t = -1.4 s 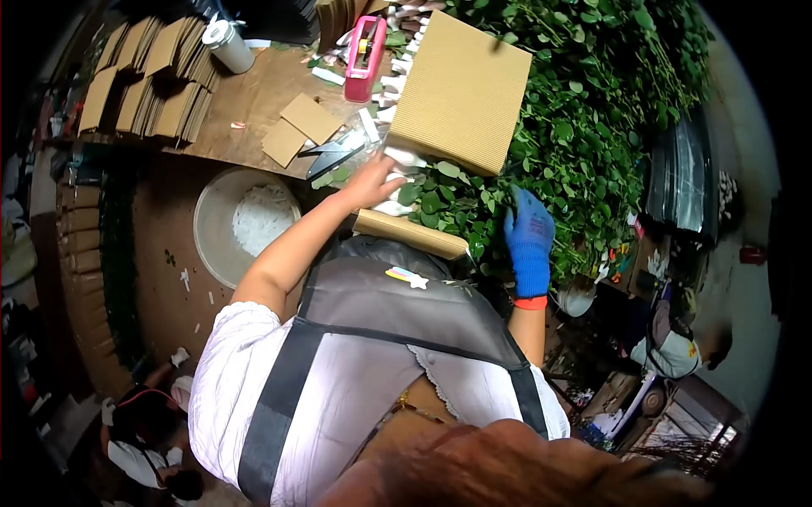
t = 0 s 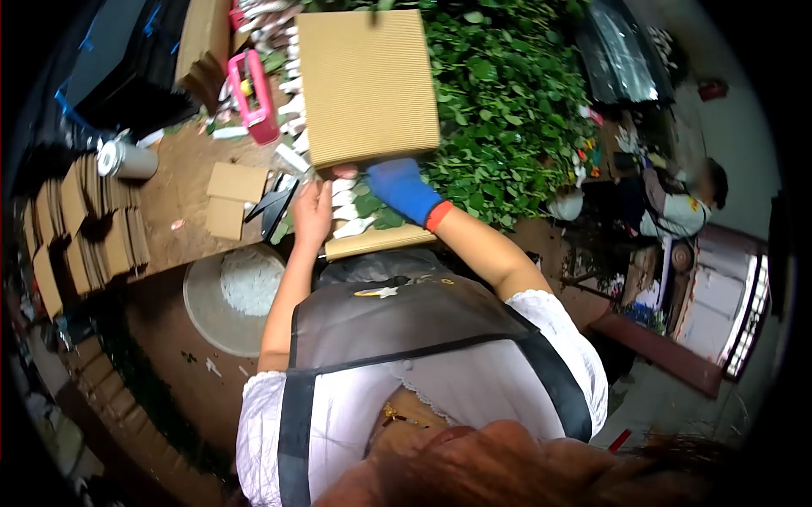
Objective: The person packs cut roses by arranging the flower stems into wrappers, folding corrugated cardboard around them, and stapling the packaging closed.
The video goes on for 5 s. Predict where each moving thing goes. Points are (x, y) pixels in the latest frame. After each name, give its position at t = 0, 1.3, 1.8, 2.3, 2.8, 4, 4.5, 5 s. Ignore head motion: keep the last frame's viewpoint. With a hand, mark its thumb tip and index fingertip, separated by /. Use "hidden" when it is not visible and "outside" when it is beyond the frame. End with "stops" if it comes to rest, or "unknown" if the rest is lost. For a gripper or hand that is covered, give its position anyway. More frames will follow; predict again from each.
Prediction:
bunch of pink roses: (374, 200) (366, 195) (359, 195) (358, 199) (356, 189) (362, 197) stops
bunch of white foam bud sleeves: (345, 207) (336, 217) (325, 238) (286, 258) (223, 295) hidden hidden hidden
left hand: (328, 184)/(324, 192) (331, 206)/(327, 213) (345, 231)/(332, 229) (270, 240)/(277, 244) (350, 228)/(314, 190) (350, 208)/(338, 192) (345, 207)/(329, 187) (348, 193)/(336, 181)
right hand: (368, 174)/(373, 169) (363, 206)/(368, 198) (368, 228)/(371, 213) (368, 227)/(372, 214) (364, 220)/(370, 214) (361, 201)/(364, 192) (359, 191)/(363, 180) (359, 196)/(363, 186)

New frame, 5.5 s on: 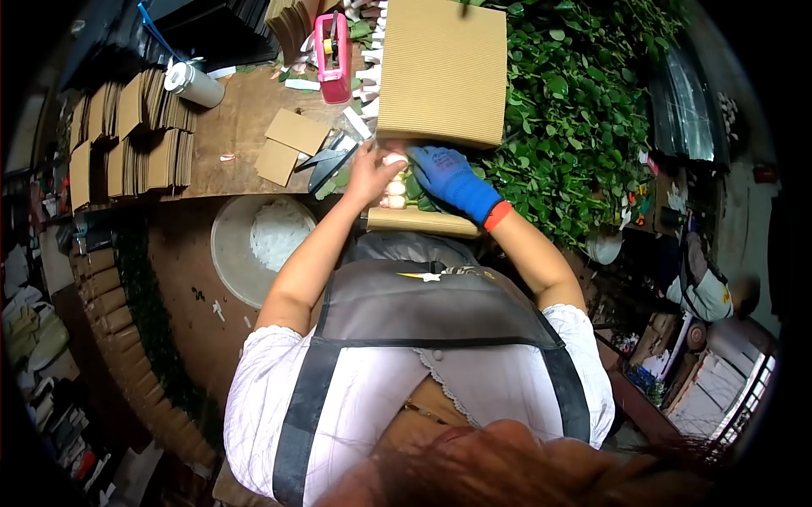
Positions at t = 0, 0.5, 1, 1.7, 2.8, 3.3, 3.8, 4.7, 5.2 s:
corrugated cardboard wrapper: (441, 76) (462, 89) (430, 199) (444, 166) (431, 167) (437, 171) (434, 169) (437, 169) (430, 170)
bunch of pink roses: (414, 177) (430, 185) hidden hidden hidden hidden hidden hidden hidden
small cardboard divider: (298, 132) (298, 132) (298, 132) (298, 132) (404, 180) (404, 177) (404, 176) (403, 167) (403, 167)
leafy rose stem: hidden hidden hidden hidden hidden (505, 63) outside (444, 200) (444, 199)
leafy rose stem: hidden hidden hidden hidden hidden hidden hidden (495, 121) (415, 133)
left hand: (402, 167)/(393, 155) (401, 167)/(398, 152) (413, 195)/(418, 163) (413, 183)/(435, 164) (387, 180)/(392, 171) (402, 193)/(403, 187) (402, 193)/(403, 187) (400, 209)/(403, 191) (400, 213)/(403, 192)
right hand: (418, 167)/(409, 151) (530, 157)/(520, 144) (435, 201)/(435, 167) (313, 180)/(306, 158) (412, 188)/(433, 202) (541, 86)/(545, 79) (595, 23)/(589, 10) (548, 156)/(545, 140) (534, 145)/(528, 122)

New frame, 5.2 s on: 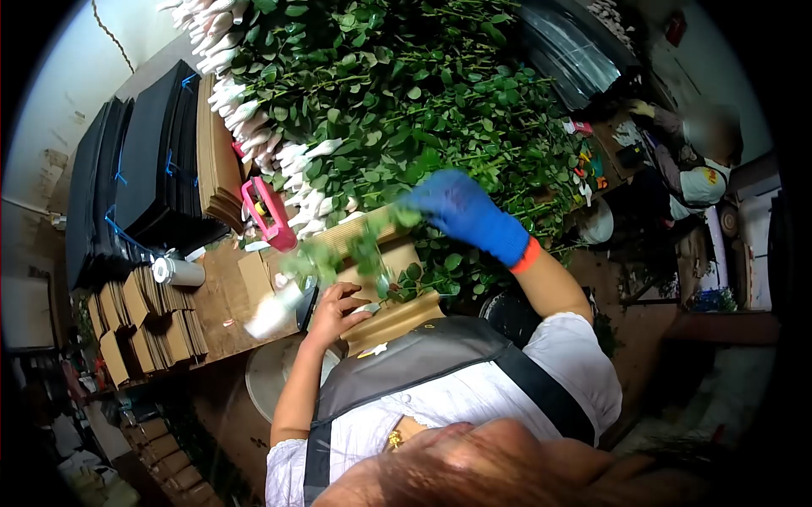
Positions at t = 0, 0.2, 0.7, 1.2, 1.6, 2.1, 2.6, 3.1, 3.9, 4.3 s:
leafy rose stem: (349, 251) (404, 279) (402, 280) stops
leafy rose stem: hidden hidden (392, 183) (402, 264) (404, 266) (402, 270) (401, 273) (385, 276) (360, 281) (360, 281)
leafy rose stem: hidden hidden hidden hidden (416, 185) (399, 254) (396, 264) (375, 269) (347, 276) (340, 278)
leafy rose stem: hidden hidden hidden (386, 191) (386, 191) (386, 191) (397, 191) (379, 259) (359, 257) (363, 254)
bunch of white foam bud sleeves: hidden hidden hidden hidden hidden hidden (359, 293) (345, 300) (326, 311) (315, 312)
left hand: (368, 319)/(363, 301) (370, 316)/(352, 276) (366, 316)/(362, 292) (358, 300)/(338, 265) (362, 301)/(357, 280) (357, 293)/(354, 283) (359, 288)/(352, 267) (357, 276)/(349, 268) (349, 277)/(335, 274) (321, 280)/(325, 287)
right hand: (422, 214)/(399, 204) (459, 254)/(451, 250) (422, 165)/(422, 157) (462, 242)/(456, 236) (448, 184)/(444, 173) (462, 219)/(438, 216) (449, 186)/(443, 176) (457, 222)/(432, 211) (371, 268)/(377, 256) (367, 268)/(373, 256)

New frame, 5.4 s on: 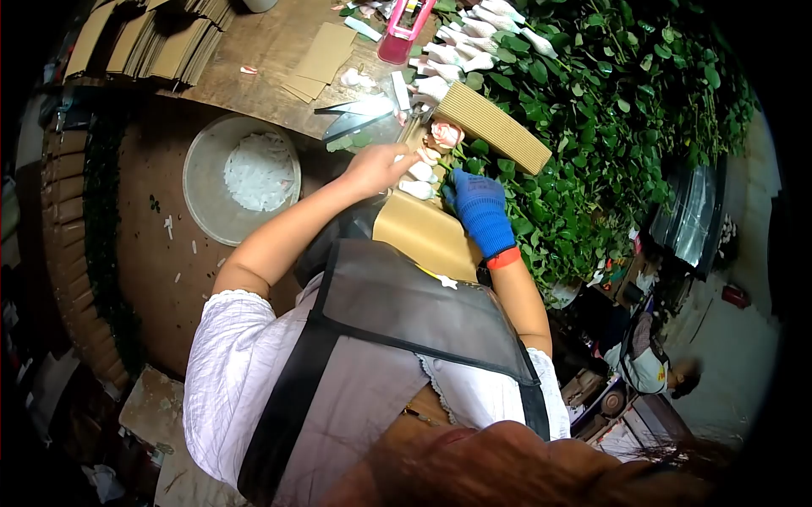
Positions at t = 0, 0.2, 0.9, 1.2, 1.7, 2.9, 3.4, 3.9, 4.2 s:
bunch of white foam bud sleeves: (412, 171) (353, 126) (351, 154) (263, 156) (263, 156) hidden hidden hidden hidden
left hand: (416, 161)/(403, 164) (370, 126)/(367, 135) (347, 134)/(343, 146) (347, 163)/(348, 141) (402, 177)/(423, 135) (421, 181)/(419, 149) (428, 168)/(420, 134) (430, 162)/(430, 129) (434, 154)/(431, 133)
right hand: (444, 190)/(457, 184) (450, 192)/(462, 187) (438, 199)/(444, 198) (438, 195)/(441, 195) (440, 197)/(448, 197) (445, 179)/(448, 175) (451, 158)/(458, 155) (447, 162)/(456, 161) (455, 157)/(467, 152)

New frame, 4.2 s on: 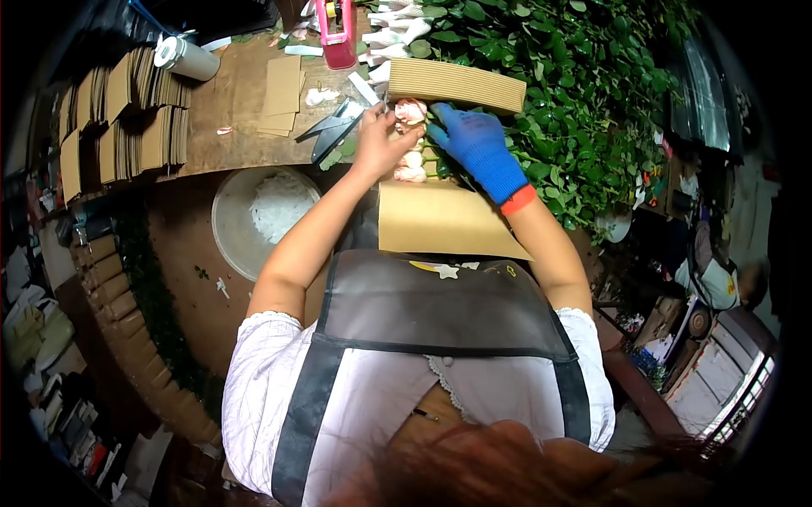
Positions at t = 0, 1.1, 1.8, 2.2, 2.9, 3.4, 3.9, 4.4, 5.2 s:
corrugated cardboard wrapper: (444, 188) (444, 188) (441, 138) (443, 136) (457, 115) (460, 132) (457, 120) (442, 137) (460, 134)
small cardboard divider: (283, 85) (283, 85) (283, 85) (283, 85) (292, 98) (299, 108) (275, 123) (270, 119) (447, 142)
left hand: (415, 134)/(406, 115) (417, 135)/(403, 119) (387, 121)/(387, 115) (419, 159)/(426, 128) (434, 151)/(444, 126) (428, 158)/(440, 118) (428, 164)/(436, 128) (429, 156)/(438, 116) (417, 156)/(421, 147)
right hand: (432, 128)/(443, 119) (442, 125)/(440, 112) (458, 161)/(465, 135) (451, 158)/(460, 132) (278, 103)/(268, 89) (301, 98)/(301, 82) (364, 115)/(350, 91) (306, 120)/(298, 88) (441, 148)/(456, 145)

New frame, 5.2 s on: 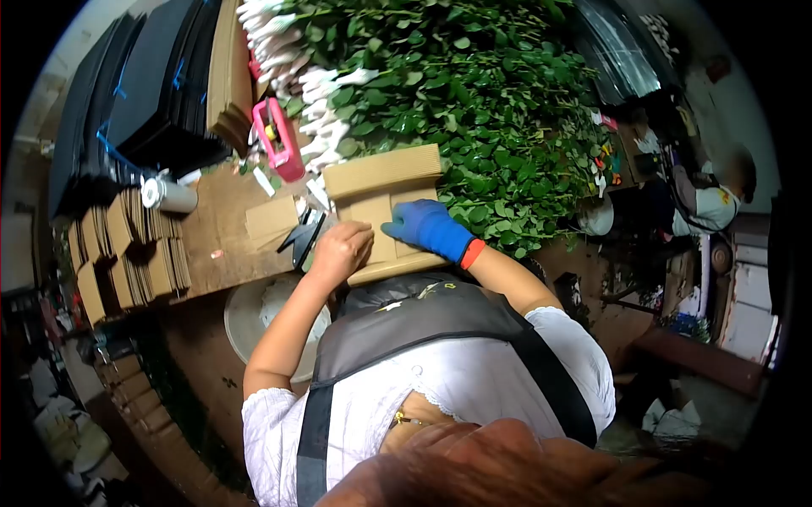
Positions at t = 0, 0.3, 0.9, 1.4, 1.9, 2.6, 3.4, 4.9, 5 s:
corrugated cardboard wrapper: (391, 213) (413, 209) stops
small cardboard divider: (373, 228) (397, 221) (412, 209) stops
leafy rose stem: hidden (452, 121) (454, 183) (448, 228) (451, 235) (445, 240) (447, 247) stops
leafy rose stem: hidden hidden hidden hidden (417, 131) (441, 218) (439, 222) (432, 231) (432, 232)
leafy rose stem: hidden hidden hidden hidden hidden hidden (427, 118) (433, 211) (434, 212)
left hand: (369, 241)/(369, 233) (372, 241)/(372, 234) (374, 257)/(370, 219) (375, 262)/(374, 230) (377, 264)/(375, 248) (378, 264)/(374, 226) (379, 240)/(378, 219) (377, 235)/(369, 221) (377, 227)/(368, 217)
right hand: (389, 227)/(402, 219) (475, 127)/(477, 119) (542, 170)/(529, 158) (525, 225)/(518, 216) (451, 145)/(449, 137) (508, 217)/(503, 201) (462, 140)/(465, 118) (476, 148)/(468, 130) (458, 154)/(446, 142)

